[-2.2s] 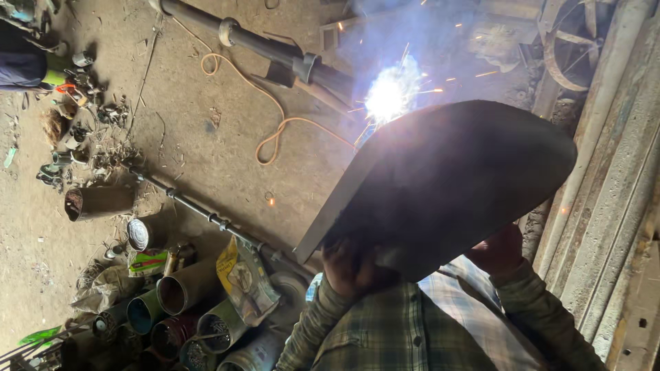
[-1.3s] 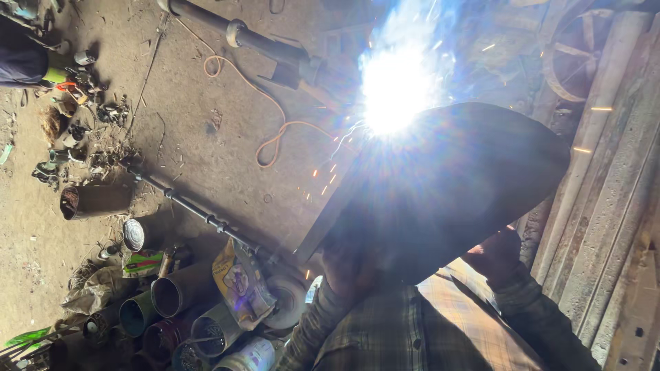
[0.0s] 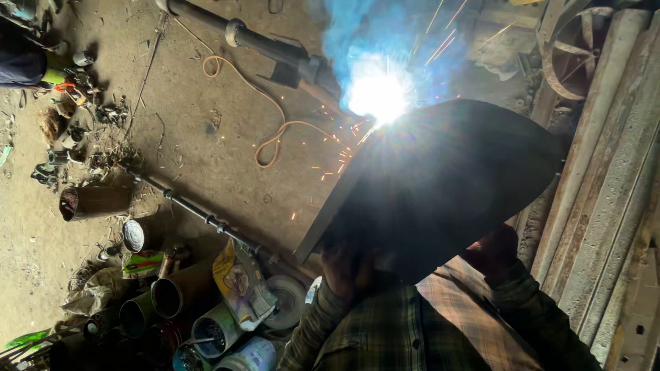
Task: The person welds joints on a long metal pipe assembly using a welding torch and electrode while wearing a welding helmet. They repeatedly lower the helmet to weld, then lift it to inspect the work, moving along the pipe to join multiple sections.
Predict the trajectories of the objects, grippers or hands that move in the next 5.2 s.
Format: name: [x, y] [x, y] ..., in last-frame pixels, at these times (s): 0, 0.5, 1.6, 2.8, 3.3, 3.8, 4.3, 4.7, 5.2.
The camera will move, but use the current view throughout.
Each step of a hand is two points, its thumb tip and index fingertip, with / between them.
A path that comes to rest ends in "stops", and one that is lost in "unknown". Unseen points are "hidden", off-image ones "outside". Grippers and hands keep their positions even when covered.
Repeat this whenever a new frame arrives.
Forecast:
dark handheld welding shield: [433, 189] [306, 212] [325, 275] [328, 274] [328, 272] [329, 271] [326, 265] [326, 268] [313, 258]
electrode holder with welding rod: hidden [447, 186] [305, 254] [316, 251] [316, 249] [318, 247] [319, 243] [321, 240] [326, 229]
long metal pipe with collars: [263, 45] [263, 45] [250, 82] [274, 74] [268, 73] [262, 72] [255, 71] [248, 75] [234, 84]
left hand: [368, 252]/[367, 241] [300, 255]/[290, 244] [318, 257]/[329, 259] [328, 253]/[340, 255] [328, 250]/[340, 252] [330, 249]/[342, 250] [332, 246]/[343, 248] [333, 242]/[343, 244] [341, 236]/[345, 242]
right hand: [446, 237]/[458, 210] [439, 239]/[447, 183] [406, 131]/[413, 91] [420, 117]/[421, 81] [418, 115]/[421, 93] [427, 110]/[423, 77] [429, 112]/[426, 74] [425, 120]/[432, 66] [371, 230]/[356, 205]

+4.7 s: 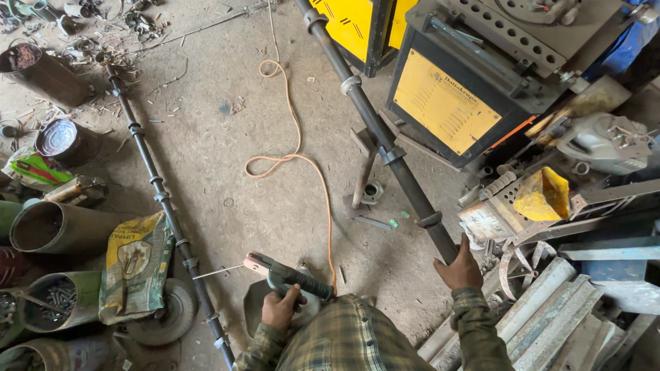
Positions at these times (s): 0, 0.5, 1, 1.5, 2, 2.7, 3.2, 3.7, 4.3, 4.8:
dark handheld welding shield: [270, 303] [272, 287] [300, 259] [237, 298] [205, 231] [235, 58] [282, 43] [281, 51] [300, 129] [300, 125]
electrode holder with welding rod: [287, 276] [304, 273] [353, 250] [432, 229] [392, 164] [326, 176] [299, 182] [315, 176] hidden hidden
long metal pipe with collars: [379, 132] [310, 4] stops
left hand: [296, 287]/[300, 295] [313, 289]/[308, 297] [324, 285]/[313, 269] [229, 292]/[231, 297] [214, 234]/[220, 237] [217, 94]/[223, 97] [238, 75]/[249, 78] [243, 81]/[253, 84] [248, 103]/[258, 98] [246, 105]/[257, 98]
right hand: [435, 260]/[466, 232] [341, 306]/[343, 275] [352, 287]/[353, 275] [393, 245]/[405, 233] [359, 188]/[378, 173] [286, 174]/[321, 181] [263, 174]/[297, 191] [281, 172]/[318, 189] [282, 179]/[305, 179] [287, 179]/[306, 178]

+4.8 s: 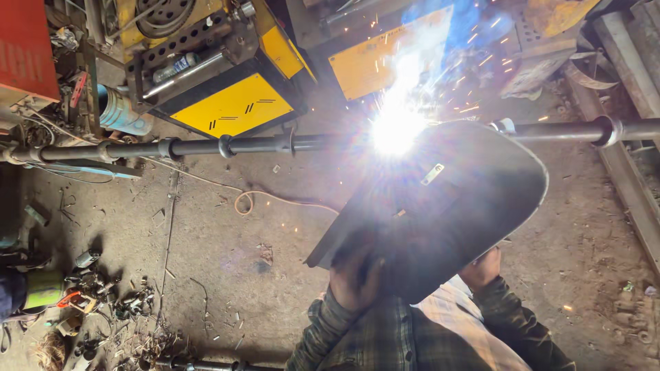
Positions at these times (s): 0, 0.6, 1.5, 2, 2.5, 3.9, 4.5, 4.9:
right hand: [445, 247]/[452, 226] [442, 250]/[457, 219] [455, 237]/[452, 216] [445, 233]/[446, 212] [441, 238]/[445, 216] [433, 237]/[442, 213] [433, 239]/[445, 214] [439, 234]/[453, 210]

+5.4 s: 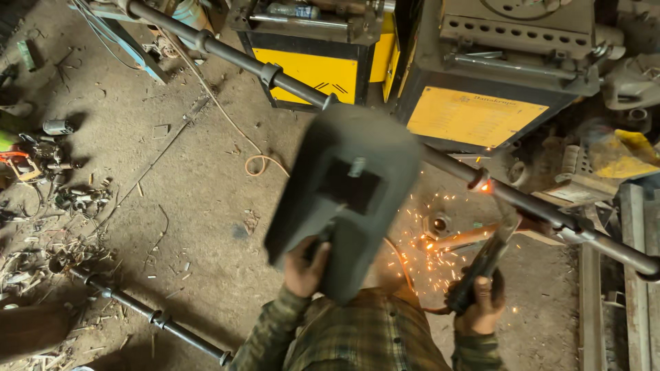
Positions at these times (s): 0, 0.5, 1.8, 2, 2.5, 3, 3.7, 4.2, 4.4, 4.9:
dark handheld welding shield: [345, 201] [236, 199] [310, 154] [331, 178] [327, 177] [319, 171] [317, 174] [321, 180] [322, 180] [324, 186]
electrode holder with welding rod: [483, 263] [425, 221] [346, 236] hidden hidden hidden hidden hidden hidden hidden
left hand: [326, 244]/[323, 236] [252, 245]/[257, 245] [259, 193]/[257, 183] [270, 205]/[269, 187] [264, 207]/[265, 191] stops
right hand: [477, 278]/[491, 258] [402, 257]/[409, 246] [330, 231]/[335, 224] [325, 232]/[333, 222] [328, 232]/[339, 221] [329, 237]/[343, 222] [318, 242]/[334, 220] [320, 240]/[332, 221] stops

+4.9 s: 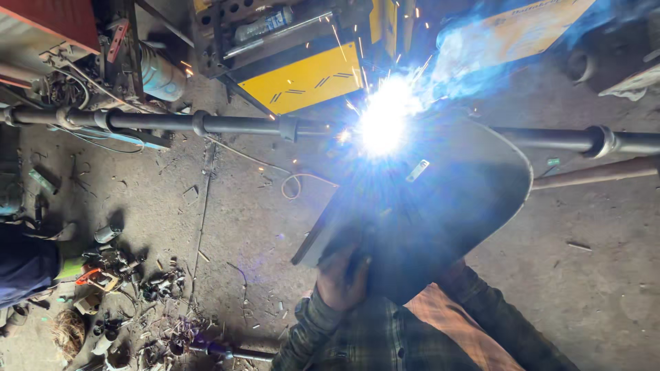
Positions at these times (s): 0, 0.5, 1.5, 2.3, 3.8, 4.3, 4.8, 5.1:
dark handheld welding shield: [417, 208] [420, 211] [421, 210] [416, 209] [210, 236] [148, 282] [109, 260] [101, 244]
electrode holder with welding rod: hidden hidden hidden hidden [434, 188] [324, 171] [255, 167] [226, 158]
left hand: [365, 258]/[358, 241] [367, 259]/[359, 242] [365, 257]/[357, 240] [362, 256]/[355, 242] [235, 269]/[247, 268] [183, 303]/[194, 297] [146, 287]/[155, 282] [131, 270]/[144, 265]
right hand: [414, 250]/[413, 230] [420, 261]/[413, 250] [414, 259]/[407, 252] [414, 255]/[406, 249] [404, 231]/[411, 212] [316, 220]/[319, 201] [251, 207]/[254, 192] [228, 198]/[230, 184]

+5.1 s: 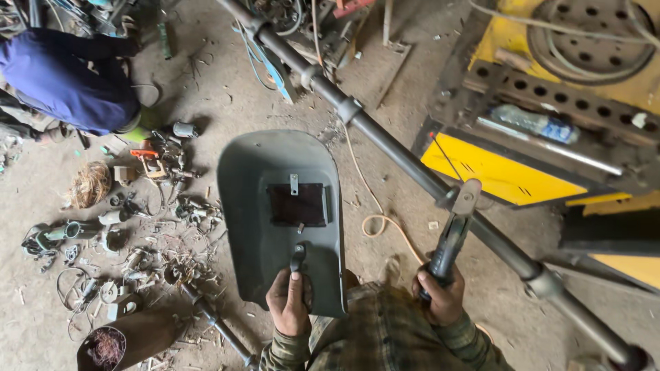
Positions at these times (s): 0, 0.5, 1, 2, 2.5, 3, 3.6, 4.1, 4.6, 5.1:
dark handheld welding shield: [284, 218] [281, 105] [305, 81] [370, 185] [365, 185] [365, 187] [366, 185] [364, 181] [362, 182] [359, 182]
electrode holder with welding rod: [452, 235] [422, 230] [390, 212] hidden hidden hidden hidden hidden hidden hidden
left hand: [296, 271]/[305, 271] [266, 156]/[276, 160] [274, 123]/[284, 128] [306, 176]/[309, 161] [301, 179]/[308, 163] [301, 180]/[305, 164] [301, 180]/[306, 163] [300, 176]/[303, 156] [297, 175]/[303, 163] [297, 175]/[301, 163]
right hand: [423, 273]/[429, 256] [375, 240]/[392, 232] [347, 221]/[361, 223] [345, 210]/[359, 199] [348, 205]/[355, 191] [354, 204]/[357, 189] [358, 205]/[356, 188] [345, 209]/[346, 194] [344, 209]/[347, 194] [339, 209]/[343, 195]

